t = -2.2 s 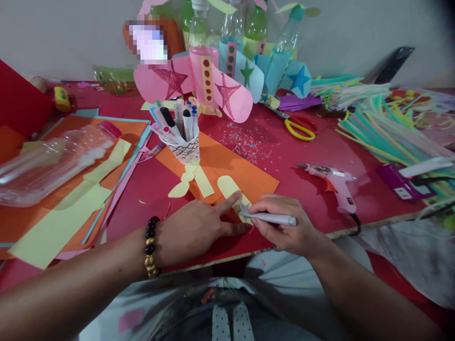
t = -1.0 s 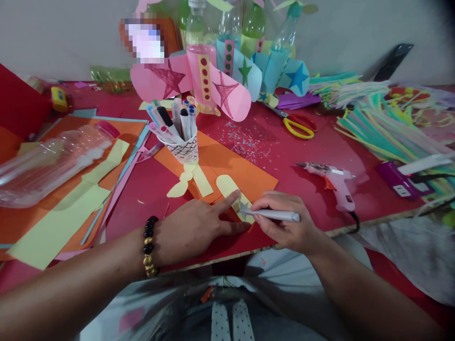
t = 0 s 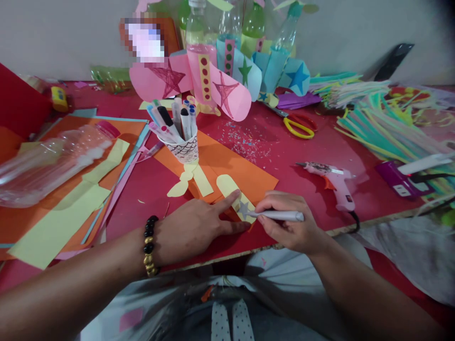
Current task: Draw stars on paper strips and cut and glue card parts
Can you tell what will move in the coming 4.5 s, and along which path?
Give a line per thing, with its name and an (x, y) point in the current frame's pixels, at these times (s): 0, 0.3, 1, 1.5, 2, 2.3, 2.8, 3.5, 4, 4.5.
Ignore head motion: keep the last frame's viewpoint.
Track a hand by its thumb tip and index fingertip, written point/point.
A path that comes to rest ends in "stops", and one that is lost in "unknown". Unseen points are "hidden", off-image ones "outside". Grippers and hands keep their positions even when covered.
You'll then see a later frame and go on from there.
white marker with grey tip: (277, 215) (278, 214) (279, 212) (280, 212) (280, 212) (280, 211) (284, 213) (282, 212) (278, 210) (294, 195)
left hand: (221, 225)/(249, 226) (222, 225)/(249, 225) (221, 225)/(250, 226) (221, 226)/(249, 226) (221, 226)/(249, 226) (220, 226)/(249, 226) (219, 226)/(250, 226) (219, 225)/(249, 225) (219, 226)/(249, 226) (211, 223)/(248, 224)
right hand: (263, 218)/(259, 218) (264, 216)/(261, 218) (265, 214)/(262, 216) (266, 214)/(263, 217) (265, 213)/(263, 216) (265, 212)/(264, 216) (267, 213)/(267, 219) (267, 213)/(266, 218) (264, 212)/(261, 215) (278, 195)/(273, 191)

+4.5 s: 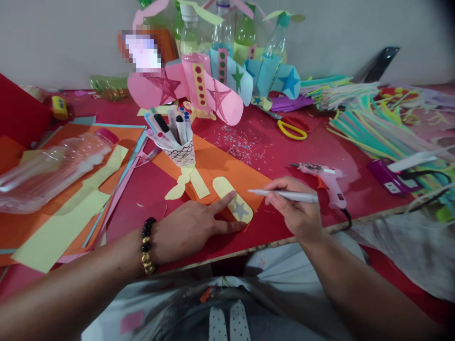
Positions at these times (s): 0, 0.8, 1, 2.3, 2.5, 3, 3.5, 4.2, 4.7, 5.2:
white marker with grey tip: (284, 195) (291, 215) (271, 236) (287, 307) (273, 303) (262, 291) (258, 281) (257, 294) (259, 286) (278, 263)
left hand: (207, 224)/(244, 224) (198, 242)/(195, 197) (201, 250)/(193, 204) outside/(268, 302) outside/(263, 289) outside/(249, 267) (232, 312)/(241, 275) (213, 316)/(236, 269) (204, 289)/(230, 262) (236, 284)/(227, 235)
right hand: (270, 195)/(265, 192) (283, 212)/(268, 214) (266, 238)/(258, 235) (270, 333)/outside (263, 336)/outside outside/(225, 304) (239, 313)/(211, 311) (233, 335)/(213, 332) (236, 317)/(211, 314) (245, 286)/(232, 281)

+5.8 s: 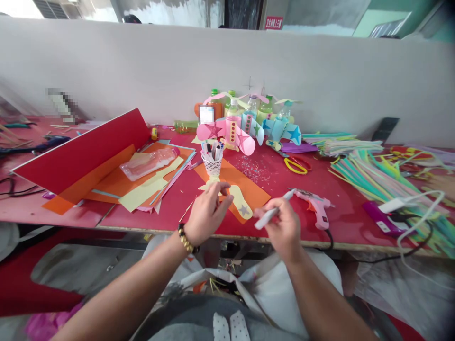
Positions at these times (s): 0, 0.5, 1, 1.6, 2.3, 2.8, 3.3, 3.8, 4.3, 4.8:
white marker with grey tip: (274, 209) (288, 199) (285, 200) (261, 200) (263, 193) (279, 194) (277, 195) (275, 198) stops
rounded yellow paper strip: (240, 202) (242, 205) (247, 203) (251, 195) (248, 207) (251, 197) stops
left hand: (231, 197)/(231, 190) (237, 194)/(237, 185) (237, 193)/(234, 195) (247, 196)/(245, 188) (242, 224)/(243, 222) (247, 220)/(253, 207) (246, 218)/(256, 203) stops
right hand: (258, 211)/(266, 209) (277, 194)/(281, 198) (273, 195)/(278, 197) (253, 209)/(253, 204) (258, 203)/(255, 195) (269, 188)/(267, 186) (264, 192)/(266, 194) (262, 195)/(261, 195) stops

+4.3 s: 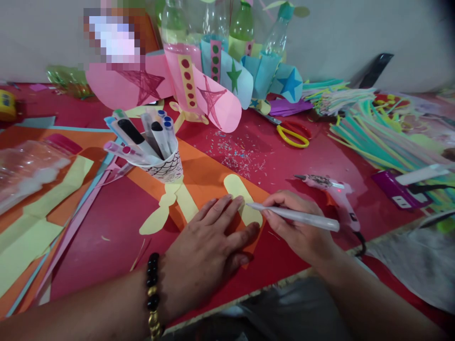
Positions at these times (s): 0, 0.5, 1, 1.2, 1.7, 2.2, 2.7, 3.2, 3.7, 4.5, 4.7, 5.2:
white marker with grey tip: (295, 215) (296, 221) (300, 226) (299, 220) (294, 218) (297, 220) (304, 223) (313, 226) (311, 227) (295, 236) (294, 237) (297, 231)
rounded yellow paper strip: (243, 200) (243, 200) (243, 200) (243, 200) (243, 200) (243, 200) (243, 200) (243, 200) (241, 207) stops
left hand: (249, 256)/(260, 228) (248, 255)/(260, 227) (248, 255)/(264, 228) (249, 256)/(264, 229) (249, 255)/(263, 230) (248, 255)/(263, 229) (250, 255)/(263, 230) (249, 256)/(263, 230) (249, 266)/(262, 234) (252, 275)/(262, 237) stops
right hand: (267, 210)/(266, 211) (268, 215)/(267, 217) (270, 225)/(269, 229) (270, 215)/(267, 215) (267, 211)/(265, 211) (270, 213)/(267, 215) (275, 216)/(272, 221) (278, 219)/(278, 223) (276, 223)/(276, 220) (265, 231)/(263, 232) (264, 231)/(262, 233) (267, 224)/(265, 228)

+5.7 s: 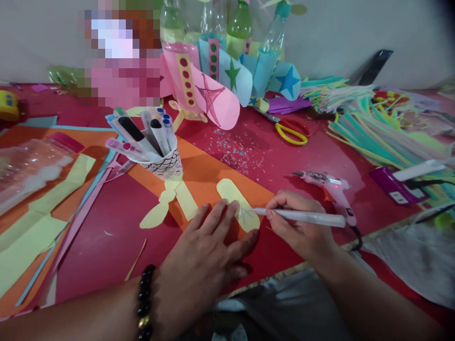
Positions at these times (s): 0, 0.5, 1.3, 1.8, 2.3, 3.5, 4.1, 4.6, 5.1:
white marker with grey tip: (299, 216) (300, 215) (289, 230) (302, 226) (307, 225) (300, 228) (300, 237) stops
right hand: (270, 211)/(269, 214) (272, 210)/(273, 213) (262, 227)/(258, 227) (271, 222)/(271, 227) (275, 223)/(276, 226) (269, 223)/(268, 225) (268, 230)/(266, 234) (268, 232)/(267, 236) (267, 230)/(263, 233)

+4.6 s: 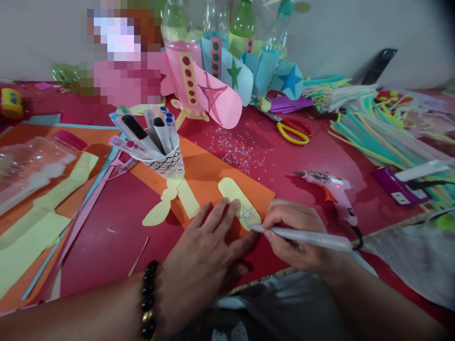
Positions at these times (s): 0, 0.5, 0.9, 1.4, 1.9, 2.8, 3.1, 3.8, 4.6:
white marker with grey tip: (301, 237) (299, 235) (300, 237) (308, 227) (309, 227) (316, 227) (301, 222) (298, 223) (295, 223)
right hand: (269, 231)/(268, 235) (268, 228)/(264, 232) (269, 232)/(266, 235) (274, 223)/(275, 224) (276, 221)/(278, 226) (279, 222)/(279, 225) (270, 217)/(267, 214) (268, 217)/(264, 216) (268, 217)/(264, 217)

